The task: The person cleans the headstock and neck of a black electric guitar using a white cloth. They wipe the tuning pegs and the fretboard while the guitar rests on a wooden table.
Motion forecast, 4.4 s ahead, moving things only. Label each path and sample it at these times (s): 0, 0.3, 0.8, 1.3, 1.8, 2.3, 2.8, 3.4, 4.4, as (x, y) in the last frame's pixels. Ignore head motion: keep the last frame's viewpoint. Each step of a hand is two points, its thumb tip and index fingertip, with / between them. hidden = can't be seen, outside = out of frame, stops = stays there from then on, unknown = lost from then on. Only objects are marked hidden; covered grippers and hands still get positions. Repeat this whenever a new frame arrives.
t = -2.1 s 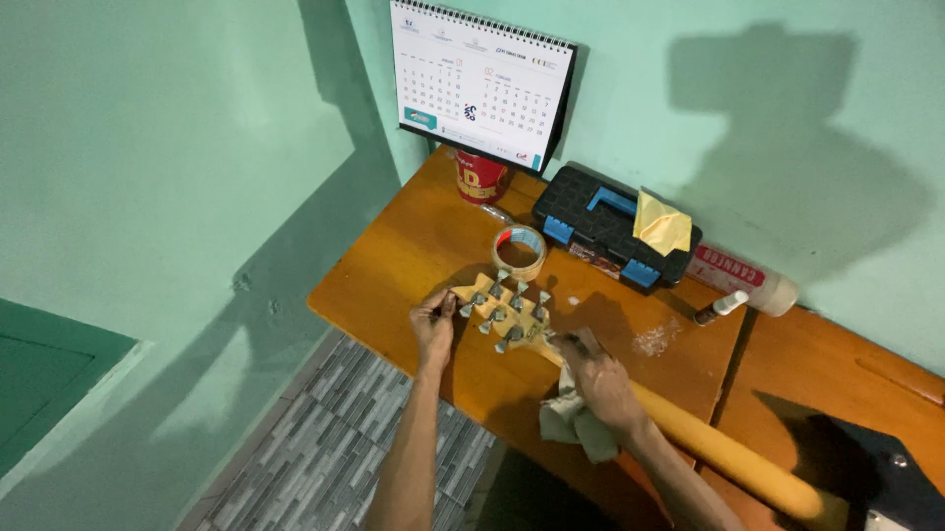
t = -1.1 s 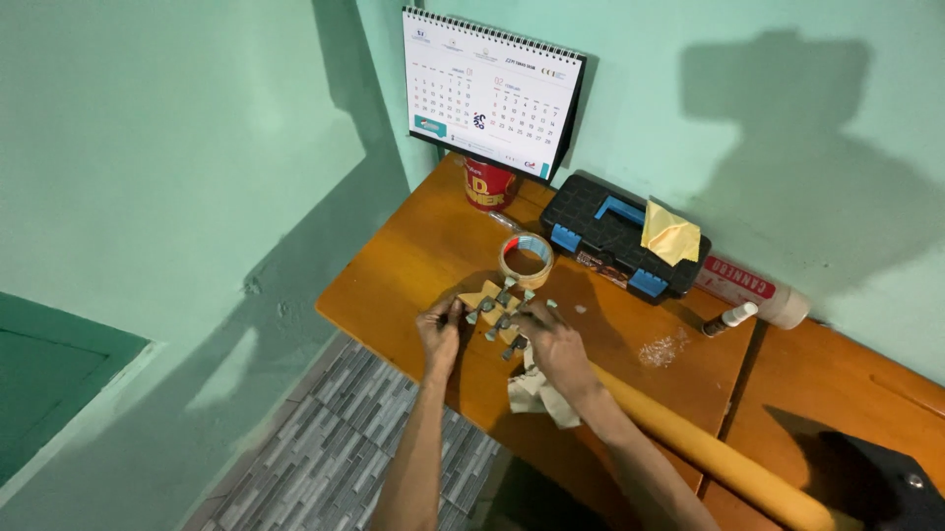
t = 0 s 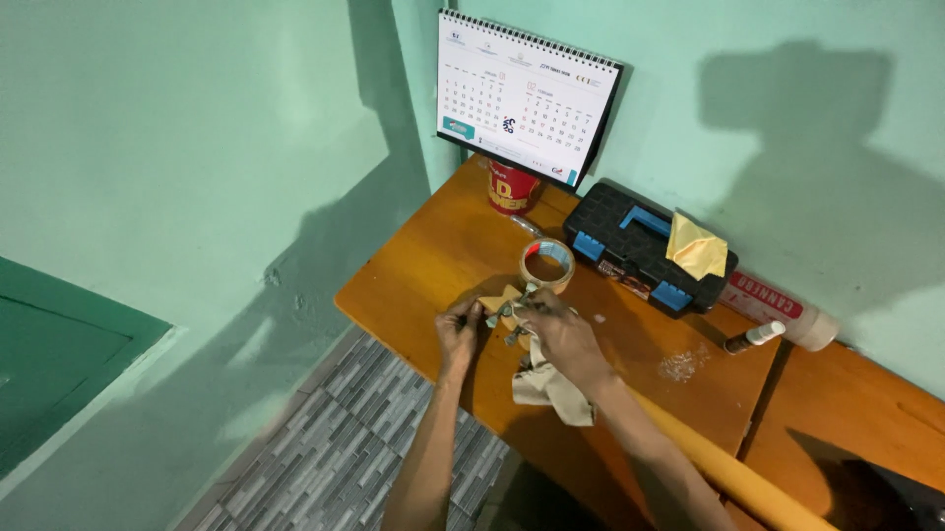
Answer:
white cloth: (549, 386) (563, 401) (590, 432) (589, 431) (546, 403) (613, 430) (579, 426) (562, 411) (552, 403)
right hand: (525, 324)/(515, 320) (553, 342)/(542, 337) (582, 362)/(569, 353) (577, 361)/(565, 350) (551, 363)/(545, 342) (606, 375)/(595, 346) (571, 418)/(582, 357) (579, 378)/(567, 358) (557, 355)/(567, 340)

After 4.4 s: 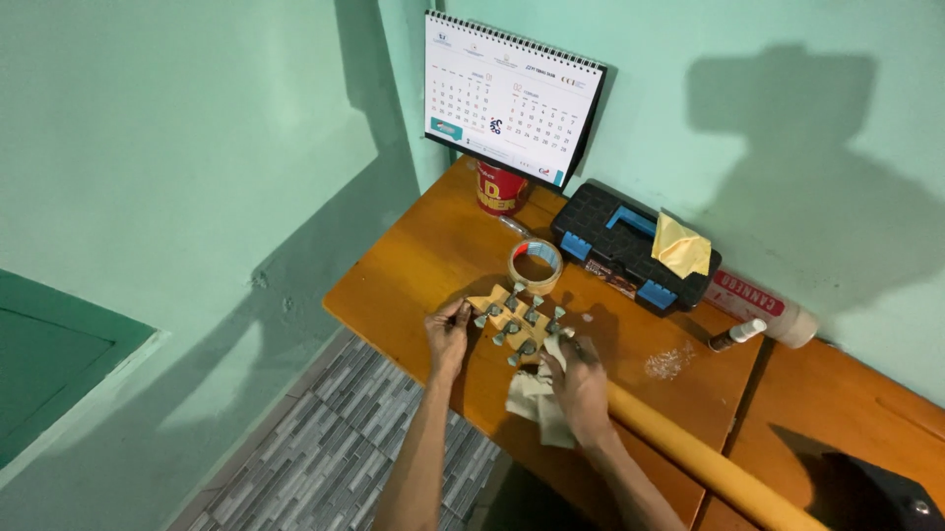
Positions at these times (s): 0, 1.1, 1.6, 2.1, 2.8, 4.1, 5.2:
white cloth: (539, 401) (538, 413) (566, 415) (541, 384) (573, 404) (576, 435) (533, 378)
left hand: (470, 303)/(476, 303) (470, 299)/(475, 297) (470, 302)/(475, 296) (469, 302)/(475, 298) (467, 302)/(472, 298) (469, 303)/(471, 296) (462, 300)/(459, 292)
right hand: (543, 353)/(553, 339) (541, 368)/(528, 347) (564, 367)/(541, 341) (538, 342)/(530, 315) (565, 372)/(561, 357) (575, 386)/(568, 380) (553, 331)/(557, 326)

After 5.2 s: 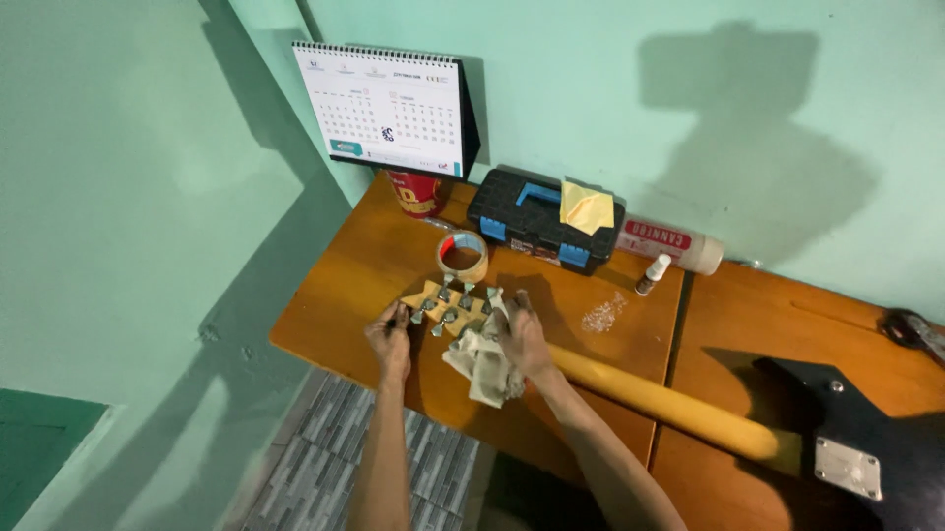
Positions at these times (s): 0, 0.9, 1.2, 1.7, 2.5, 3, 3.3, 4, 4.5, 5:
white cloth: (484, 361) (508, 408) (471, 396) (629, 457) (627, 459) (543, 422) (576, 437) (606, 459) (626, 466) (532, 421)
right hand: (493, 313)/(498, 308) (501, 378)/(501, 347) (468, 362)/(475, 334) (636, 424)/(640, 396) (607, 411)/(615, 395) (543, 378)/(544, 359) (576, 403)/(582, 382) (602, 400)/(616, 378) (602, 391)/(602, 376) (512, 367)/(524, 345)

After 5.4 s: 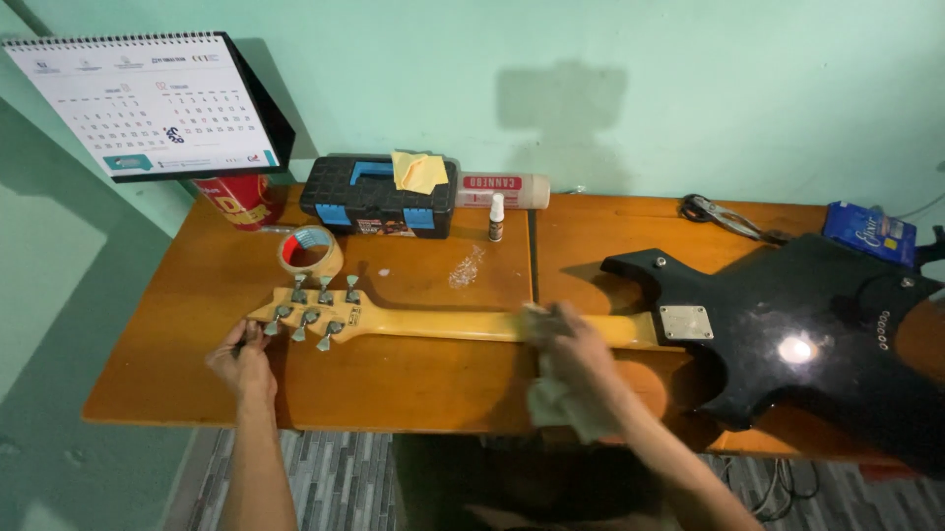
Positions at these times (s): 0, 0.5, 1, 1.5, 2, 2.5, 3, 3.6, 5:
white cloth: (560, 398) (505, 389) (590, 400) (449, 399) (578, 402) (446, 394) (526, 408) (412, 403) (606, 400)
right hand: (543, 336)/(549, 293) (490, 331)/(484, 324) (594, 345)/(585, 321) (435, 342)/(433, 313) (586, 354)/(571, 335) (429, 347)/(430, 348) (530, 350)/(508, 311) (403, 374)/(376, 312) (621, 342)/(596, 304)

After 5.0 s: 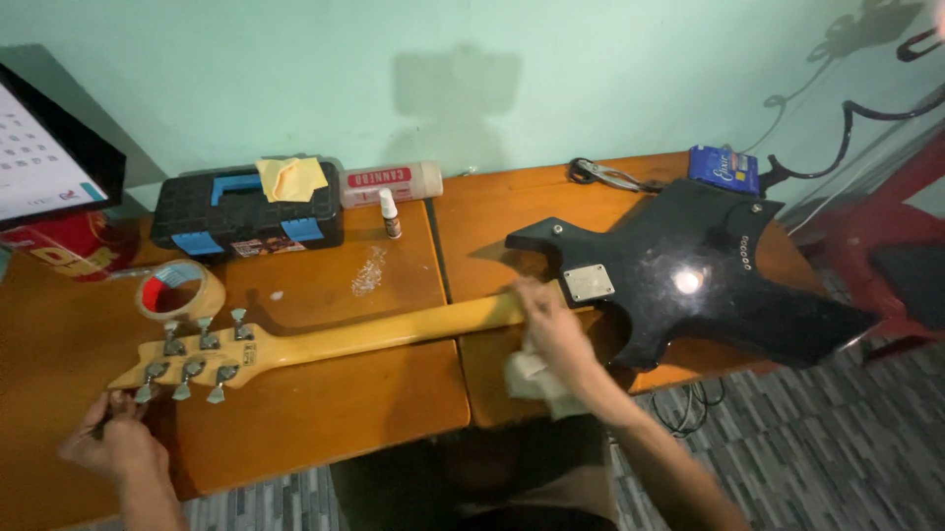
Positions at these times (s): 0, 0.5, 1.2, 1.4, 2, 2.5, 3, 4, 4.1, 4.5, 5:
white cloth: (537, 378) (416, 412) (461, 408) (373, 429) (539, 388) (510, 382) (417, 403) (397, 404) (424, 399) (564, 372) (458, 371)
left hand: (123, 395)/(119, 391) (128, 403)/(110, 386) (313, 327)/(316, 306) (304, 329)/(306, 307) (303, 327)/(312, 310) (307, 322)/(319, 310) stops
right hand: (541, 318)/(511, 287) (404, 354)/(372, 318) (432, 330)/(428, 314) (341, 373)/(315, 344) (516, 329)/(492, 295) (474, 335)/(458, 309) (368, 360)/(380, 356) (355, 352)/(351, 344) (383, 338)/(381, 329) (534, 311)/(532, 289) (414, 325)/(410, 317)

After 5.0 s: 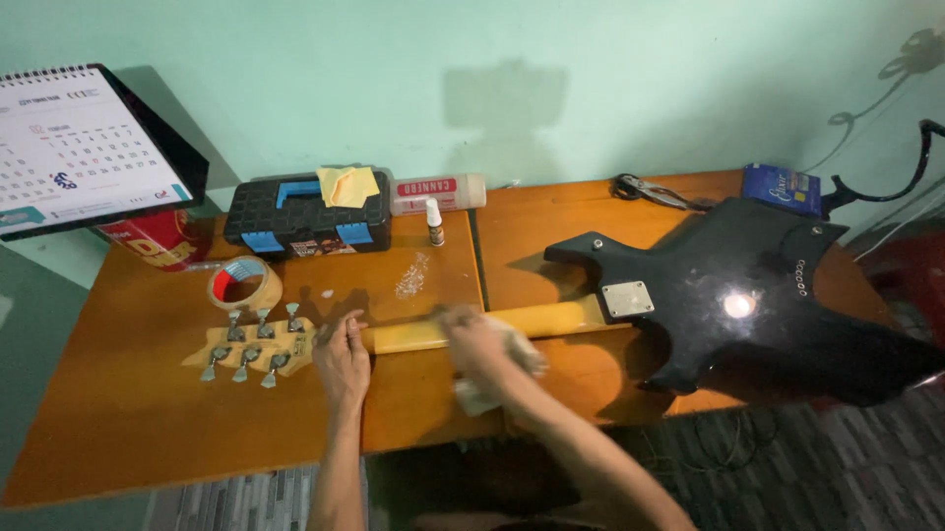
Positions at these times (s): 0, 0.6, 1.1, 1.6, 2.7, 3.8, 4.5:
white cloth: (487, 379) (566, 374) (463, 398) (571, 382) (563, 372) (545, 387) (432, 417)
right hand: (448, 331)/(444, 323) (575, 328)/(569, 301) (451, 341)/(445, 342) (559, 327)/(552, 298) (568, 320)/(562, 299) (551, 330)/(544, 316) (406, 374)/(398, 357)

